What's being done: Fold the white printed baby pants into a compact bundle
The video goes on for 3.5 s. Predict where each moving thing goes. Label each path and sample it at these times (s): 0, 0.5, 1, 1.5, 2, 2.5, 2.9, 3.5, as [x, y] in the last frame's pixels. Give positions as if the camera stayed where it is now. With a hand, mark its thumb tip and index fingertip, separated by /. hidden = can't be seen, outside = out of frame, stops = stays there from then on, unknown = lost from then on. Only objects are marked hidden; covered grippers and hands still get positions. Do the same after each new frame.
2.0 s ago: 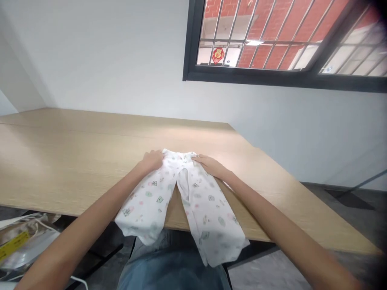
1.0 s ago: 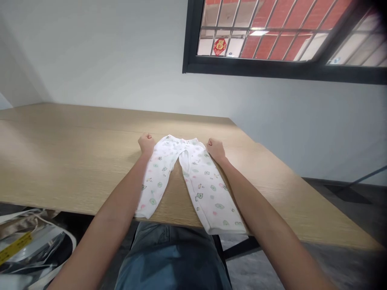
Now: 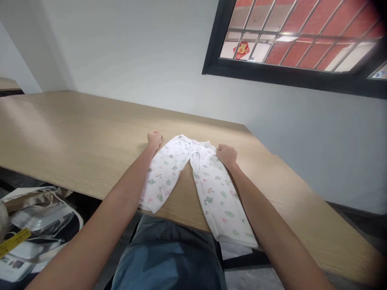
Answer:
right hand: [221, 152]/[220, 154] [227, 148]/[228, 149] [226, 154]/[224, 155] [224, 155]/[223, 156] [224, 151]/[224, 153] [227, 148]/[229, 149] [223, 142]/[227, 149] [220, 148]/[224, 153]

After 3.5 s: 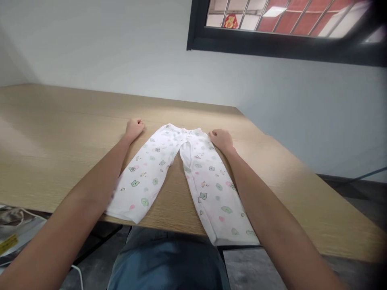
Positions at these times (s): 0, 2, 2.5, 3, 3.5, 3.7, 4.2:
right hand: [212, 134]/[217, 139] [213, 137]/[211, 141] [212, 137]/[210, 141] [207, 136]/[202, 133] [162, 142]/[158, 143] [166, 136]/[162, 135] [195, 145]/[187, 139]

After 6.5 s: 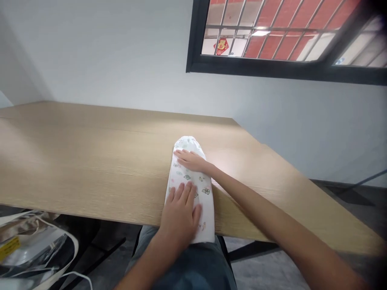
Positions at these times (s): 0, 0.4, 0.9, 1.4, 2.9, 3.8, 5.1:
white printed baby pants: [190, 184] [190, 184] [188, 182] [192, 205] [186, 185] [190, 188] [182, 190]
left hand: [196, 203]/[195, 186] [170, 241]/[194, 231] [171, 217]/[181, 217] [179, 214]/[187, 204] [189, 181]/[195, 171] [177, 179]/[173, 166] [183, 195]/[174, 203]
right hand: [178, 160]/[172, 154] [175, 157]/[174, 154] [202, 236]/[194, 219] [217, 223]/[199, 214] [195, 197]/[192, 192] [203, 178]/[202, 168] [191, 187]/[192, 186]

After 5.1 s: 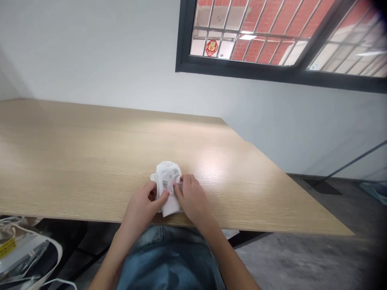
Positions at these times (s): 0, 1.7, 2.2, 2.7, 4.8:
white printed baby pants: [168, 187] [307, 272] [316, 242] [246, 179] [181, 170]
left hand: [168, 191]/[160, 199] [280, 233]/[302, 255] [251, 178]/[267, 184] [199, 126]/[225, 99] [168, 164]/[175, 167]

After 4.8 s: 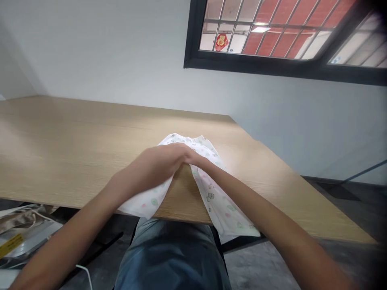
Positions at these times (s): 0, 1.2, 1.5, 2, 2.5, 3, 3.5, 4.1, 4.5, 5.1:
white printed baby pants: [190, 171] [190, 171] [192, 167] [183, 166] [156, 174] [184, 183] [184, 181] [186, 176] [187, 205] [183, 180]
left hand: [179, 161]/[185, 164] [273, 249]/[242, 203] [251, 228]/[244, 215] [208, 194]/[207, 203] [134, 198]/[140, 191] [193, 175]/[193, 167] [173, 245]/[191, 223] [168, 211]/[181, 206] [167, 202]/[175, 201] [187, 158]/[192, 152]

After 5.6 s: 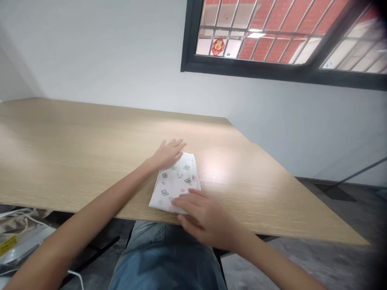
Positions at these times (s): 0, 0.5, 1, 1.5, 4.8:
white printed baby pants: [177, 183] [177, 203] [176, 185] [176, 187] [219, 175]
left hand: [182, 153]/[187, 148] [155, 232]/[170, 211] [163, 176]/[159, 165] [157, 181]/[153, 166] [193, 123]/[211, 122]
right hand: [181, 215]/[171, 204] [201, 232]/[186, 212] [188, 173]/[189, 169] [213, 194]/[207, 187] [289, 147]/[263, 150]

